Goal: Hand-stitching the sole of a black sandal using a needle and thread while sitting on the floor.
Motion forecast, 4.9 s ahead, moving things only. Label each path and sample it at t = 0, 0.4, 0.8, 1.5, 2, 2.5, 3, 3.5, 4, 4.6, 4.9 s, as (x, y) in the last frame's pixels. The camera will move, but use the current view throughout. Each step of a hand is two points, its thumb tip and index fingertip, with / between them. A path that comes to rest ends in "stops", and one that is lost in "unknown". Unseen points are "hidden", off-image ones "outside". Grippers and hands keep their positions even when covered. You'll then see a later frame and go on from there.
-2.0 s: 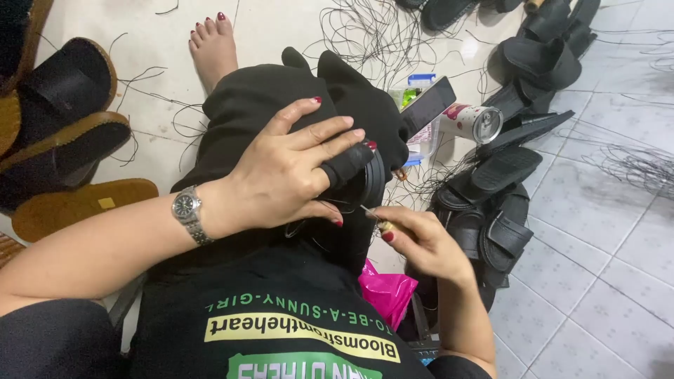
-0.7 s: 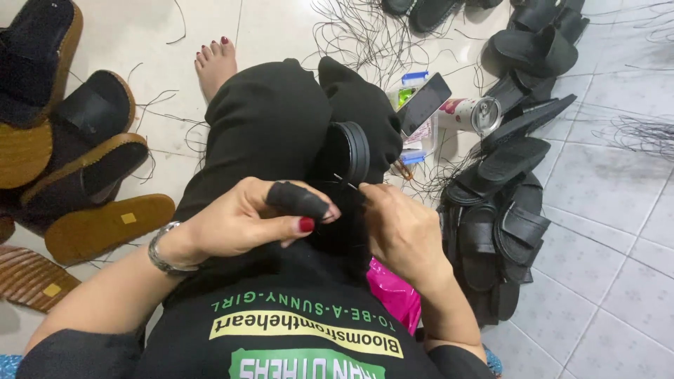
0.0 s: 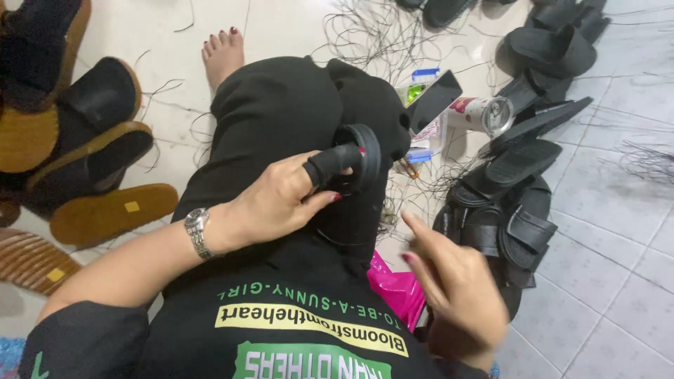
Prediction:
wooden-handled stitching awl: (419, 251) (407, 227) (408, 219) (366, 235) (590, 278) (393, 216) (354, 278) (386, 188) (403, 219) (379, 199) (370, 189)
black sandal: (358, 160) (356, 156) (357, 156) (360, 161) (355, 150) (355, 150) (355, 150) (355, 150) (364, 172) (368, 173) (368, 168)
black stitching thread: (374, 205) (374, 207) (369, 211) (325, 200) (320, 169) (356, 191) (333, 221) (318, 165) (333, 187) stops
left hand: (330, 196)/(345, 171) (338, 192)/(345, 156) (340, 190)/(345, 156) (314, 223)/(339, 180) (140, 94)/(143, 93) (345, 155)/(329, 181) (332, 176)/(343, 198) (149, 26)/(117, 8) (364, 168)/(338, 140) (367, 164)/(345, 140) (366, 158)/(336, 132)
right hand: (406, 257)/(409, 212) (367, 217)/(373, 212) (366, 221)/(371, 220) (335, 211)/(330, 195) (611, 271)/(657, 271) (362, 199)/(359, 209) (325, 263)/(325, 263) (391, 201)/(377, 169) (402, 236)/(381, 189) (396, 225)/(378, 194) (387, 220)/(371, 189)

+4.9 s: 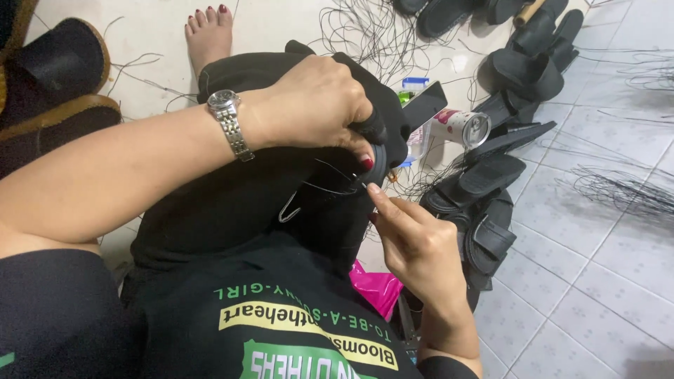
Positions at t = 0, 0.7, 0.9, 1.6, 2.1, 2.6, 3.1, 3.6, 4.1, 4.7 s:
wooden-handled stitching awl: (370, 191) (376, 185) (371, 189) (360, 183) (417, 248) (417, 226) (413, 207) (519, 235) (424, 234) (399, 221)
black sandal: (369, 168) (368, 154) (368, 154) (368, 154) (365, 158) (367, 156) (368, 161) (368, 152) stops
black stitching thread: (332, 180) (350, 191) (344, 185) (338, 169) (371, 202) (375, 218) (355, 192) (321, 150) (340, 163) (342, 175)
left hand: (366, 158)/(339, 128) (317, 209)/(346, 193) (325, 186)/(339, 185) (317, 171)/(323, 153) (326, 196)/(356, 157) (348, 187)/(361, 148) (325, 189)/(319, 181) (249, 119)/(255, 74) (315, 166)/(301, 143) (271, 188)/(261, 187)
right hand: (383, 222)/(372, 190) (385, 204)/(388, 182) (379, 207)/(384, 189) (376, 196)/(365, 185) (397, 264)/(410, 210) (376, 230)/(381, 220) (392, 206)/(381, 204) (523, 204)/(531, 201) (392, 235)/(395, 227) (358, 214)/(356, 195)

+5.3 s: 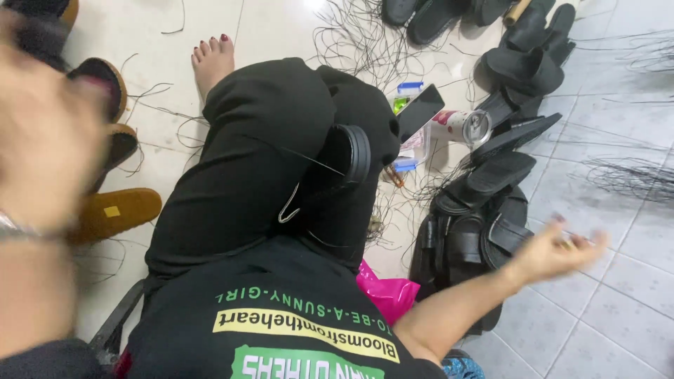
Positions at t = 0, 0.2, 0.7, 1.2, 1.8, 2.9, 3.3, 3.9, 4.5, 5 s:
wooden-handled stitching awl: (569, 243) (393, 163) (354, 167) (377, 214) (323, 281) (386, 210) (374, 200) (356, 196) (349, 206) (348, 207)
black sandal: (348, 160) (343, 157) (326, 154) (340, 158) (340, 158) (348, 160) (343, 159) (340, 161) stops
black stitching thread: (314, 161) (305, 152) (305, 152) (338, 194) (308, 229) (332, 183) (332, 183) (332, 183) (313, 194) (328, 207)
left hand: (72, 81)/(55, 80) (288, 255)/(272, 247) (300, 218)/(290, 221) (327, 169)/(300, 177) (309, 195)/(305, 213) (329, 191)/(328, 148) (326, 190)/(326, 152) (324, 195)/(327, 156) (304, 229)/(301, 216) (317, 209)/(321, 196)
right hand: (560, 221)/(606, 231) (364, 149)/(380, 103) (332, 154)/(338, 116) (349, 196)/(348, 203) (317, 280)/(303, 260) (389, 220)/(365, 179) (370, 208)/(353, 179) (373, 212)/(363, 187) (356, 220)/(357, 199) (374, 235)/(352, 209)

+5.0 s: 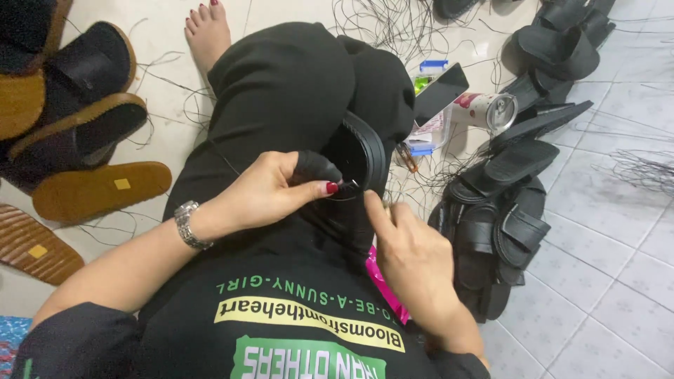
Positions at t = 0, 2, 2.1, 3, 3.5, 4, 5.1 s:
wooden-handled stitching awl: (363, 191) (397, 224) (513, 243) (394, 201) (396, 225) (377, 184) (369, 180)
black stitching thread: (343, 191) (327, 166) (289, 155) (353, 174) (306, 159) (336, 165) (336, 165)
left hand: (331, 191)/(336, 178) (277, 155)/(264, 154) (124, 56)/(85, 47) (344, 138)/(340, 156) (147, 89)/(179, 96) (329, 185)/(306, 129) (338, 175)/(341, 143)
right hand: (389, 222)/(368, 193) (384, 191)/(412, 197) (541, 232)/(533, 228) (366, 182)/(365, 193) (389, 241)/(373, 215) (391, 197)/(371, 170) (387, 201)/(371, 175)

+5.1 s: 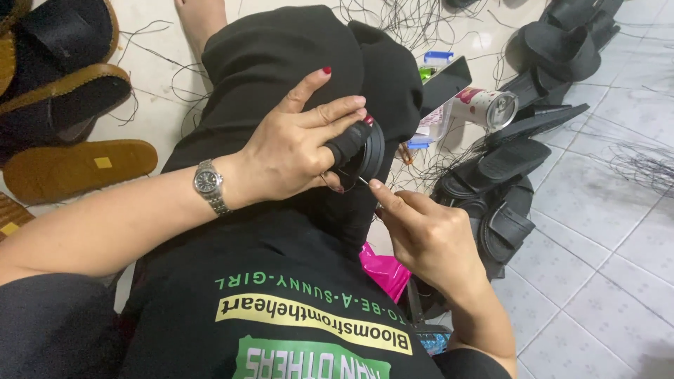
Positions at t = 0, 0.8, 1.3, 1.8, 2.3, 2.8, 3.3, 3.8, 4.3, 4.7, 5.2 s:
wooden-handled stitching awl: (371, 187) (367, 207) (361, 202) (401, 245) (400, 238) (397, 222) (565, 290) (378, 220) (379, 238) (374, 201) (399, 218)
black stitching thread: (344, 177) (334, 210) (346, 204) (357, 214) (357, 216) (339, 197) (291, 163) (346, 214) (338, 212) (304, 158) (348, 190)
left hand: (337, 178)/(342, 145) (317, 225)/(313, 210) (328, 207)/(334, 191) (332, 196)/(340, 165) (335, 198)/(342, 162) (321, 215)/(304, 206) (53, 17)/(28, 43) (328, 192)/(296, 206) (326, 160)/(322, 174) (45, 11)/(52, 13) (343, 192)/(333, 168)
right hand: (389, 210)/(374, 184) (371, 216)/(372, 200) (390, 238)/(369, 208) (360, 240)/(366, 232) (358, 245)/(369, 239) (372, 221)/(367, 220) (603, 285)/(615, 288) (343, 206)/(345, 211) (344, 223)/(342, 222) (387, 219)/(379, 193) (400, 227)/(378, 187)

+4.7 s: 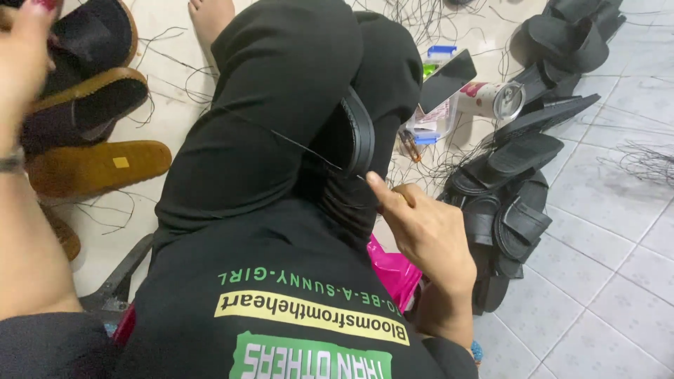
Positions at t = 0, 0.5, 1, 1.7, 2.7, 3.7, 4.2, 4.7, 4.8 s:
wooden-handled stitching awl: (371, 183) (396, 200) (367, 174) (347, 172) (409, 242) (392, 210) (597, 274) (374, 210) (372, 210)
black stitching thread: (303, 148) (342, 170) (342, 170) (342, 170) (371, 202) (335, 193) (307, 157) (333, 196) (330, 190)
left hand: (56, 9)/(63, 12) (340, 177)/(329, 153) (342, 175)/(332, 144) (337, 178)/(318, 150) (324, 196)/(334, 173) (312, 199)/(297, 188) (79, 28)/(60, 50) (318, 174)/(289, 194) (317, 158)/(289, 171)
right hand: (385, 202)/(375, 173) (398, 210)/(373, 168) (383, 198)/(366, 170) (370, 201)/(353, 176) (410, 261)/(394, 221) (372, 212)/(366, 208) (624, 258)/(635, 261) (341, 199)/(344, 202) (346, 195)/(347, 201)

